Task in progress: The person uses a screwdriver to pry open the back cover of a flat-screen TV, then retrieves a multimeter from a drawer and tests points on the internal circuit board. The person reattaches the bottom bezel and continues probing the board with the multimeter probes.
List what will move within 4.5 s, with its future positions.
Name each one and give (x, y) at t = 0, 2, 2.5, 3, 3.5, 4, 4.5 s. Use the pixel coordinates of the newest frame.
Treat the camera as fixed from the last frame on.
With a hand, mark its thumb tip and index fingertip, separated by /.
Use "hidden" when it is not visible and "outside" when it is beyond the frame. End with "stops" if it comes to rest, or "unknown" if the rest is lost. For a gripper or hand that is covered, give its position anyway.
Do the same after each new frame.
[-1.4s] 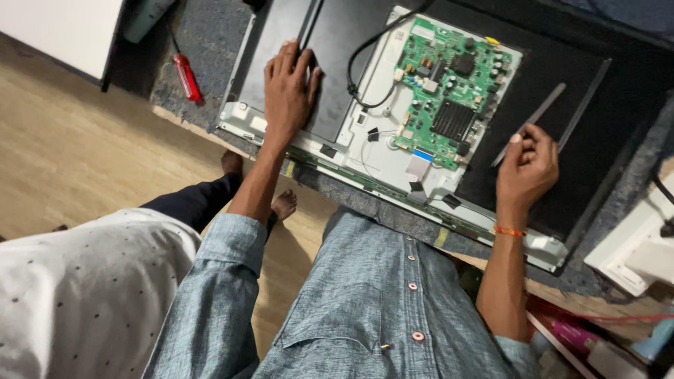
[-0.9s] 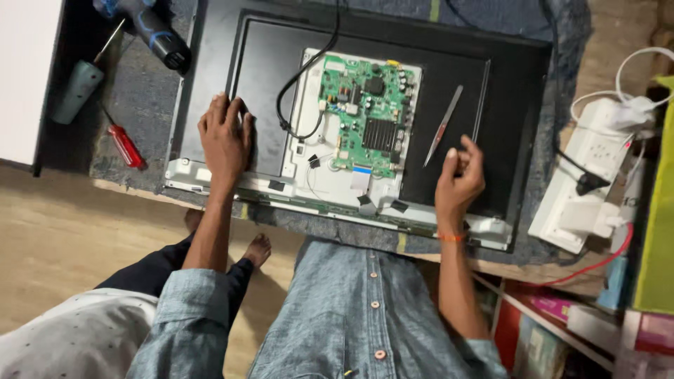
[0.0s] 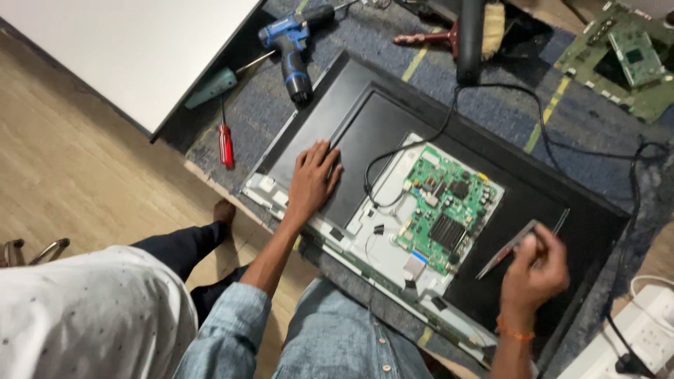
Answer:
long black TV bottom bezel: hidden hidden hidden (454, 93) (388, 258) (384, 281) (384, 274)
left hand: (339, 167)/(335, 149) (339, 170)/(336, 151) (339, 163)/(335, 146) (345, 165)/(336, 134) (314, 239)/(321, 230) (326, 249)/(329, 238) (330, 241)/(325, 231)

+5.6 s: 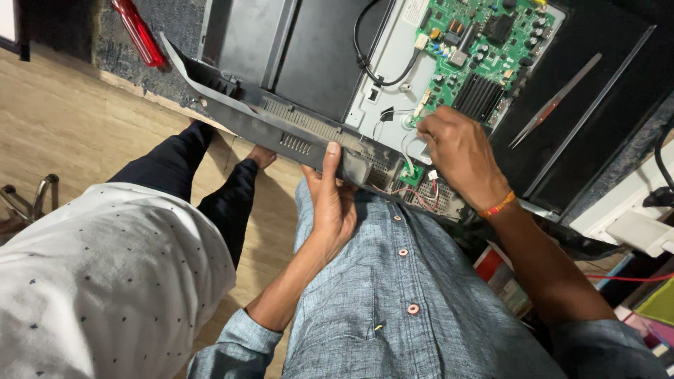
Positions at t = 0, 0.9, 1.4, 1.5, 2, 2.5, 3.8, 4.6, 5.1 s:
long black TV bottom bezel: (388, 171) (399, 180) (404, 186) (403, 186) (399, 183) (400, 188) (430, 169) (412, 178) (405, 177)
left hand: (331, 149)/(316, 136) (314, 154)/(327, 144) (312, 156)/(331, 143) (313, 158)/(329, 143) (301, 159)/(323, 144) (285, 181)/(302, 151) (402, 199)/(412, 184) (408, 202)/(407, 190) (395, 196)/(392, 177)
right hand: (422, 134)/(422, 130) (444, 232)/(465, 203) (434, 243)/(456, 208) (435, 243)/(455, 206) (434, 240)/(447, 214) (441, 245)/(456, 235) (490, 179)/(469, 165) (473, 179)/(457, 159) (462, 187)/(448, 163)

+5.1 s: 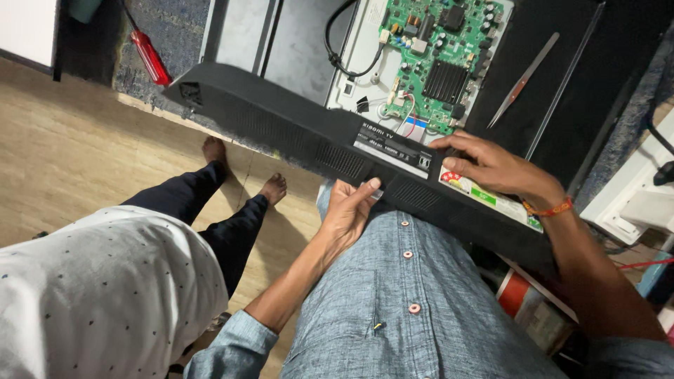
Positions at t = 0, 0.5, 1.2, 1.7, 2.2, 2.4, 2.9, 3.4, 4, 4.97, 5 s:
right hand: (443, 167)/(428, 150) (444, 164)/(430, 149) (444, 165)/(431, 153) (443, 166)/(429, 152) (441, 165)/(427, 153) (441, 165)/(427, 151) (441, 166)/(426, 153) (439, 166)/(427, 151) (439, 164)/(427, 150) (437, 181)/(426, 151) (437, 185)/(425, 149)

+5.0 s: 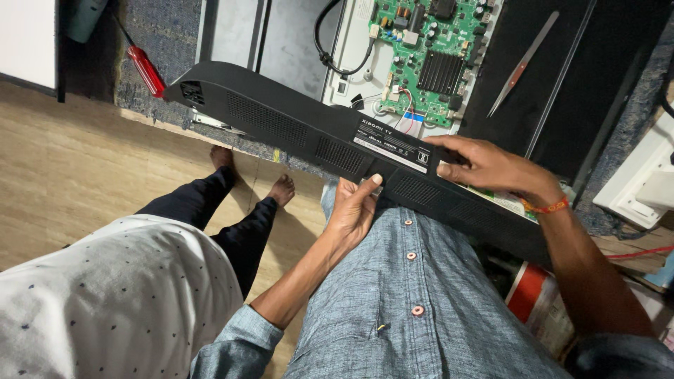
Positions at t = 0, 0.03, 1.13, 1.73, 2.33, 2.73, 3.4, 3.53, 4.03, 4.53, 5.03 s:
left hand: (379, 179)/(371, 158) (379, 180)/(371, 158) (346, 175)/(352, 164) (326, 167)/(340, 184) (339, 166)/(345, 178) (336, 166)/(333, 167) (321, 173)/(299, 168) (315, 176)/(294, 170) (352, 152)/(328, 119) (350, 147)/(327, 117) (347, 150)/(329, 124)
right hand: (436, 175)/(424, 144) (436, 179)/(424, 142) (425, 204)/(425, 131) (423, 208)/(419, 145) (418, 208)/(416, 144) (411, 214)/(416, 147) (436, 172)/(439, 156) (440, 172)/(441, 156) (443, 178)/(444, 165) (448, 168)/(450, 160) (441, 167)/(446, 158)

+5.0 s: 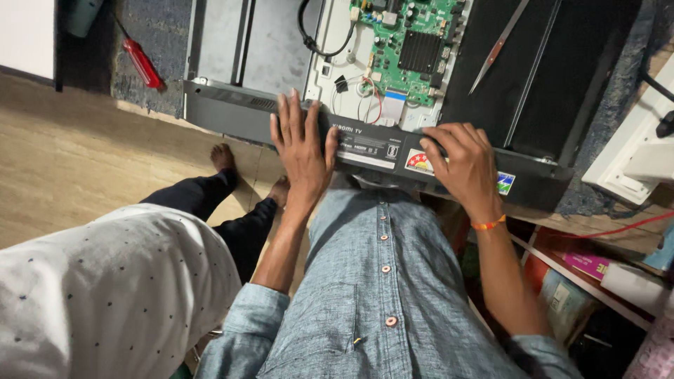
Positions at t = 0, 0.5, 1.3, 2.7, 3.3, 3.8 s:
left hand: (331, 129)/(313, 103) (343, 252)/(335, 244) (333, 257)/(332, 253) (322, 199)/(326, 203) (320, 209)/(324, 212) (320, 207)/(324, 210)
right hand: (423, 143)/(428, 134) (412, 159)/(418, 142) (441, 123)/(443, 118) (397, 92)/(407, 44) (437, 23)/(416, 33) (435, 19)/(415, 30)

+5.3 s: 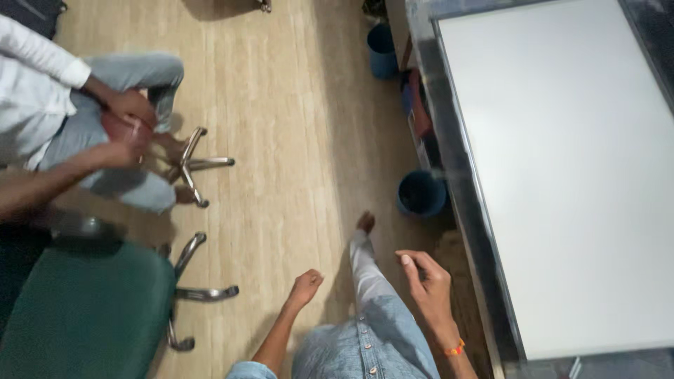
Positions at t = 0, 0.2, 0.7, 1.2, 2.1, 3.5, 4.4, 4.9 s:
left hand: (326, 273)/(323, 271) (338, 194)/(336, 195) (319, 35)/(321, 40) outside outside outside outside outside
right hand: (405, 258)/(400, 254) (388, 151)/(388, 150) outside outside outside outside outside outside

